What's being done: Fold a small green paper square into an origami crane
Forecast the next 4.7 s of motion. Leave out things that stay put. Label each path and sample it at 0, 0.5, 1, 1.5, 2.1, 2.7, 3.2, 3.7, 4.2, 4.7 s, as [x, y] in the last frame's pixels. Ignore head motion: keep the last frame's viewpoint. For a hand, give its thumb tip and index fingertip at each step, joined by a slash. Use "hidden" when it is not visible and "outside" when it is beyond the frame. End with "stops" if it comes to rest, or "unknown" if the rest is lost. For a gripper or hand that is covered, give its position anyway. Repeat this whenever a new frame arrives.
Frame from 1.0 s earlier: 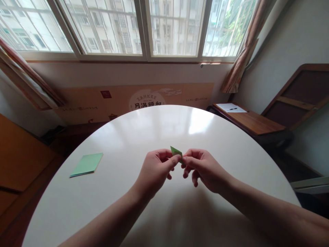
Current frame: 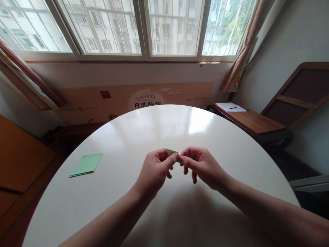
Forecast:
folded green origami paper: [174, 154] [171, 152] [176, 153] [178, 157] [183, 165] [183, 168] [177, 159] [177, 148] [180, 152] [180, 153]
left hand: [180, 154]/[180, 162] [176, 150]/[175, 157] [179, 151]/[176, 156] [182, 154]/[180, 162] [188, 164]/[182, 171] [188, 164]/[181, 171] [179, 155]/[174, 148] [178, 154]/[174, 153] [179, 155]/[180, 152] [178, 159]/[184, 162]
right hand: [178, 159]/[180, 163] [178, 159]/[176, 158] [181, 156]/[180, 153] [181, 153]/[179, 153] [182, 156]/[180, 158] [183, 156]/[183, 157] [179, 158]/[181, 159] [180, 153]/[180, 150] [178, 156]/[174, 159] [178, 159]/[176, 162]

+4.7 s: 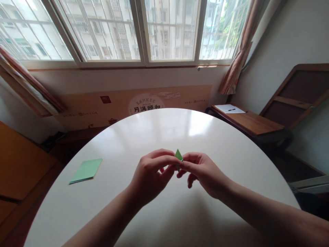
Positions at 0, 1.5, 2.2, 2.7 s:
folded green origami paper: [178, 158] [177, 158] [178, 159] [177, 164]
left hand: [176, 163]/[183, 166] [176, 160]/[175, 170] [177, 163]/[178, 169] [176, 169]/[176, 172]

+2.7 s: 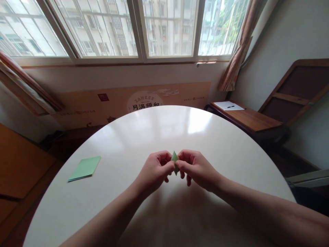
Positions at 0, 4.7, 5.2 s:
folded green origami paper: [175, 161] hidden [165, 147]

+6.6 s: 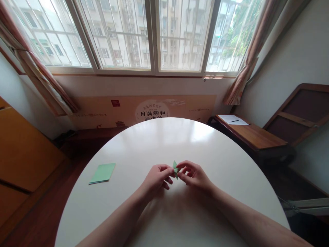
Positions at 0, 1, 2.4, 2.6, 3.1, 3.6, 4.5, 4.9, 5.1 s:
left hand: [176, 170]/[175, 175] [175, 170]/[172, 171] [178, 175]/[178, 174] [179, 174]/[178, 174] [180, 176]/[180, 175] [180, 177]/[182, 176] [178, 173]/[178, 171] stops

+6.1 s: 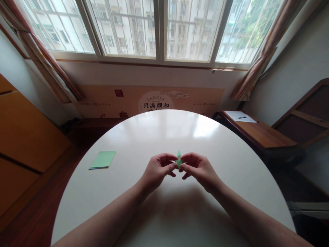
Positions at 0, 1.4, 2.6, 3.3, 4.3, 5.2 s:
left hand: [180, 165]/[179, 161] [176, 164]/[178, 165] [175, 167]/[178, 166] [174, 164]/[176, 168] [177, 167]/[181, 168] [179, 163]/[179, 162]

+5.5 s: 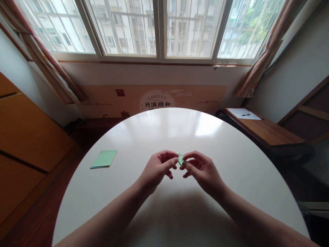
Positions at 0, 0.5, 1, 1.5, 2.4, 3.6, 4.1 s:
left hand: [180, 160]/[180, 159] [175, 166]/[180, 158] [177, 161]/[180, 158] [178, 162]/[179, 161] [183, 165]/[179, 165] [177, 159]/[178, 157] [178, 159]/[178, 161]
right hand: [182, 164]/[182, 162] [181, 166]/[181, 163] [184, 162]/[180, 156] [183, 163]/[182, 160] [183, 165]/[183, 163] [182, 165]/[180, 162] [180, 167]/[178, 164]

